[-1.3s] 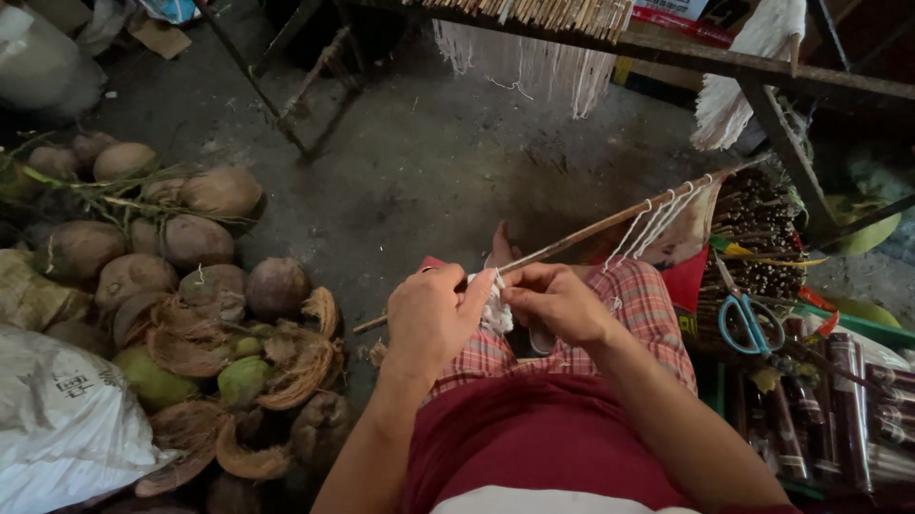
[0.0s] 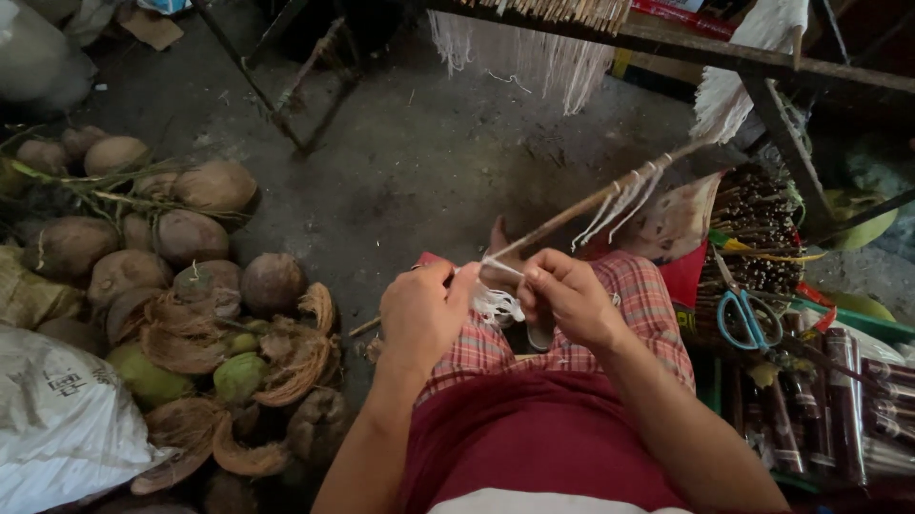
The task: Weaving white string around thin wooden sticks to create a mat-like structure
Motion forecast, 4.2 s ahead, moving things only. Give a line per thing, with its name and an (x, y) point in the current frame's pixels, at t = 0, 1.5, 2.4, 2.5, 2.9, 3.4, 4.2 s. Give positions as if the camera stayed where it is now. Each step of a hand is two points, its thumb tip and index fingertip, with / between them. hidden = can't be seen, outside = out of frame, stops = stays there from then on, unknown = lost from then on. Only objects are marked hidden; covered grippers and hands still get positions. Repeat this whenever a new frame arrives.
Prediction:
thin wooden stick with white strings: (532, 237) (537, 235) (545, 245) stops
bundle of white strings: (493, 301) (457, 268) (495, 293) (496, 285) (503, 287) (497, 295) (487, 297)
left hand: (475, 274)/(454, 293) (492, 263)/(441, 283) (481, 273)/(456, 301) (487, 273)/(457, 301) (489, 283)/(457, 304) (495, 277)/(455, 298) (487, 275)/(454, 303)
right hand: (527, 270)/(523, 280) (542, 279)/(545, 254) (512, 287)/(515, 282) (516, 283)/(519, 280) (531, 272)/(533, 273) (523, 275)/(526, 275) (525, 268)/(518, 282)

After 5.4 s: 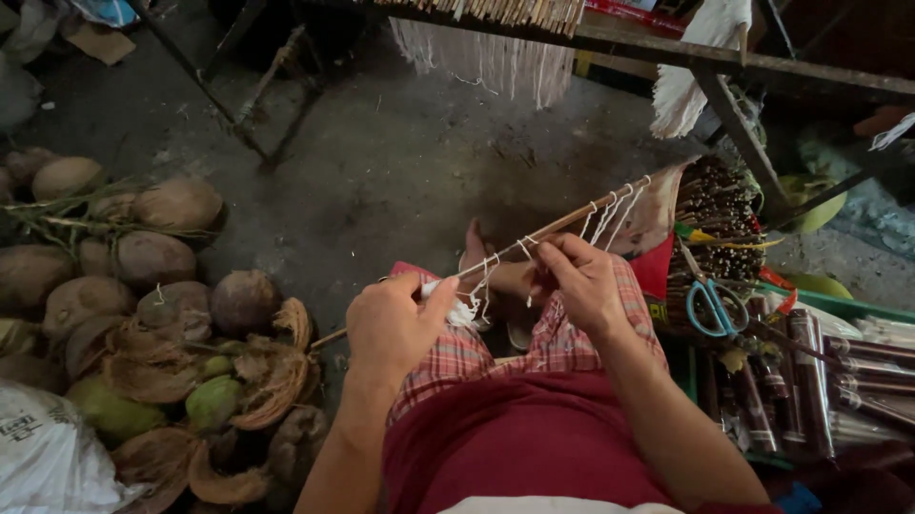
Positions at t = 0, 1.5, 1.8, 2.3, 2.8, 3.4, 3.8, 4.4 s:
thin wooden stick with white strings: (509, 251) (486, 233) (480, 227) (504, 240) (563, 213) (562, 218) (563, 221) (563, 232)
bundle of white strings: (452, 303) (444, 301) (437, 299) (456, 298) (459, 295) (464, 300) (468, 305) (471, 309)
left hand: (454, 287)/(425, 307) (442, 276)/(407, 296) (442, 263)/(404, 289) (453, 272)/(432, 262) (453, 278)/(417, 297) (453, 279)/(428, 304) (452, 282)/(431, 308) (462, 285)/(436, 311)
right hand: (533, 248)/(528, 258) (562, 271)/(561, 285) (537, 271)/(534, 281) (471, 246)/(467, 247) (523, 220)/(515, 225) (480, 279)/(485, 278) (490, 271)/(496, 266) (483, 278)/(493, 283)

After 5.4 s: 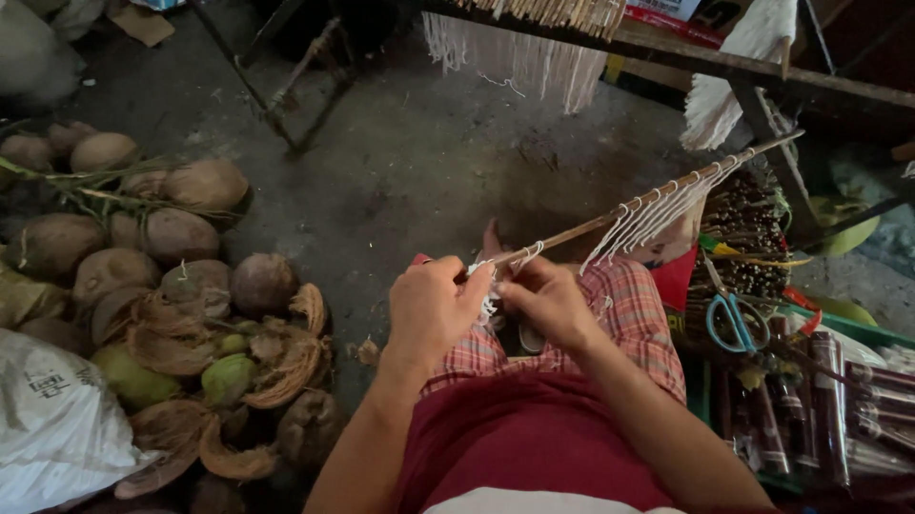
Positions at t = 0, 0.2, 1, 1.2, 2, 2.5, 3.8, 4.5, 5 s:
thin wooden stick with white strings: (598, 223) (593, 220) (588, 224) (592, 222) (601, 223) (599, 208) (607, 199) (610, 199) (617, 199)
left hand: (493, 272)/(459, 296) (485, 271)/(456, 294) (482, 276)/(452, 293) (482, 278)/(453, 297) (481, 280)/(453, 292) (473, 270)/(447, 280) (480, 263)/(469, 251) (476, 262)/(468, 248) (503, 266)/(462, 257)
right hand: (494, 291)/(503, 280) (511, 272)/(511, 268) (547, 250)/(546, 253) (554, 247)/(550, 256) (610, 250)/(603, 250) (593, 258)/(587, 270) (482, 275)/(479, 266) (529, 249)/(528, 253) (505, 281)/(504, 289)

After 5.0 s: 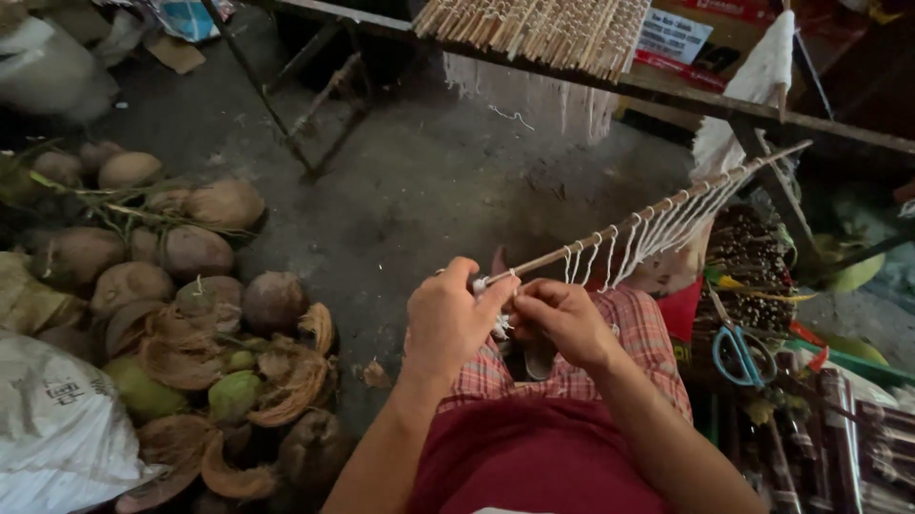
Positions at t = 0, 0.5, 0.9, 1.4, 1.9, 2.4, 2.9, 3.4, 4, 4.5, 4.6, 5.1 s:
thin wooden stick with white strings: (626, 224) (617, 224) (626, 217) (620, 209) (623, 211) (606, 214) (601, 215) (607, 220) (611, 223) (620, 218) (616, 225) (616, 215)
bundle of white strings: (499, 317) (497, 320) (502, 324) (497, 328) (500, 325) (502, 314) (500, 325) (503, 323) (497, 325) (507, 335) (509, 331) (484, 326)
left hand: (516, 285)/(477, 275) (505, 280)/(470, 281) (510, 280)/(476, 282) (499, 276)/(469, 280) (500, 278)/(472, 281) (495, 275)/(473, 282) (493, 278)/(470, 282) (500, 284)/(477, 285) (507, 282)/(478, 287) (507, 288)/(468, 297) (508, 289)/(467, 298) (506, 276)/(459, 288)
right hand: (517, 300)/(515, 307) (544, 274)/(539, 279) (522, 298)/(518, 302) (520, 298)/(513, 307) (516, 304)/(518, 305) (538, 279)/(528, 293) (530, 294)/(529, 307) (525, 309)/(525, 312) (497, 322)/(488, 287) (534, 296)/(518, 302) (546, 281)/(526, 284) (530, 347)/(540, 349)

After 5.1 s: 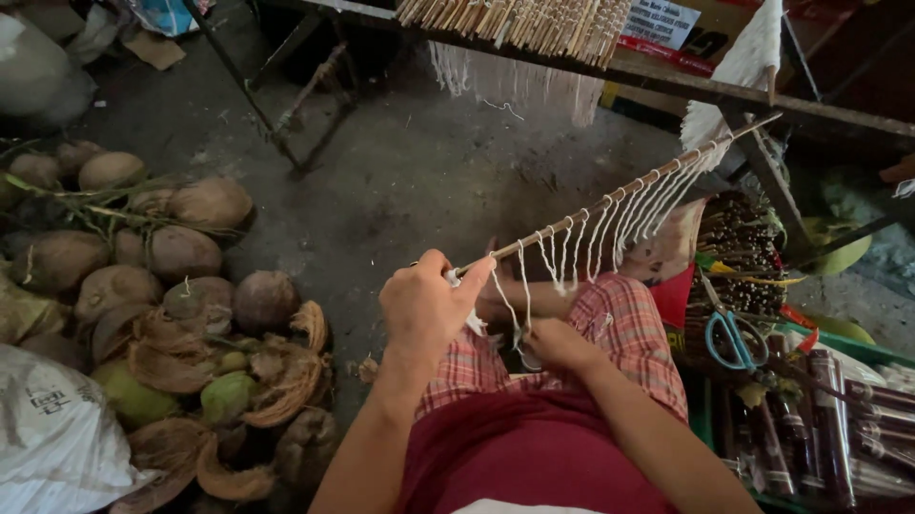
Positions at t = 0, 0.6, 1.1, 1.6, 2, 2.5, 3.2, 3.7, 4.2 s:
thin wooden stick with white strings: (603, 203) (607, 223) (594, 226) (602, 209) (599, 201) (604, 202) (602, 207) (600, 206) (605, 196)
bundle of white strings: (473, 318) (492, 325) (490, 313) (482, 307) (476, 305) (475, 304) (466, 285) (466, 288) (466, 271)
left hand: (494, 267)/(447, 281) (480, 274)/(468, 267) (476, 273)/(466, 264) (489, 270)/(461, 259) (486, 266)/(452, 261) (487, 264)/(454, 257) stops
right hand: (522, 338)/(532, 340) (485, 286)/(482, 289) (519, 270)/(512, 277) (494, 300)/(488, 296) (523, 353)/(531, 347) (520, 282)/(523, 238) (523, 286)/(525, 240) (518, 289)/(518, 244) (494, 303)/(505, 305)

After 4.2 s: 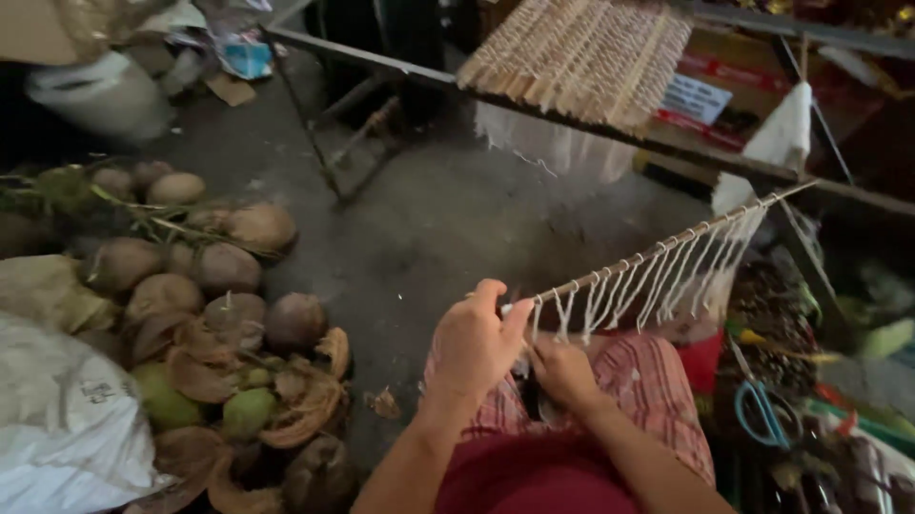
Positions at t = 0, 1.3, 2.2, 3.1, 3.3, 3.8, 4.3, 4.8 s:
thin wooden stick with white strings: (646, 254) (692, 240) (690, 221) (768, 13) (758, 28) (677, 66) (660, 72) (667, 86)
bundle of white strings: (508, 311) (558, 384) (551, 388) (497, 329) (498, 344) stops
left hand: (528, 309)/(502, 294) (551, 365)/(568, 338) (551, 347)/(548, 360) (486, 332)/(481, 320) (482, 339)/(488, 328) (483, 334)/(488, 328) (485, 337)/(489, 333) (484, 338)/(489, 325)
right hand: (524, 348)/(535, 351) (580, 322)/(569, 337) (596, 301)/(597, 335) (792, 10)/(817, 9) (753, 39)/(753, 49) (672, 120)/(671, 129) (661, 123)/(670, 121) (684, 146)/(693, 133)

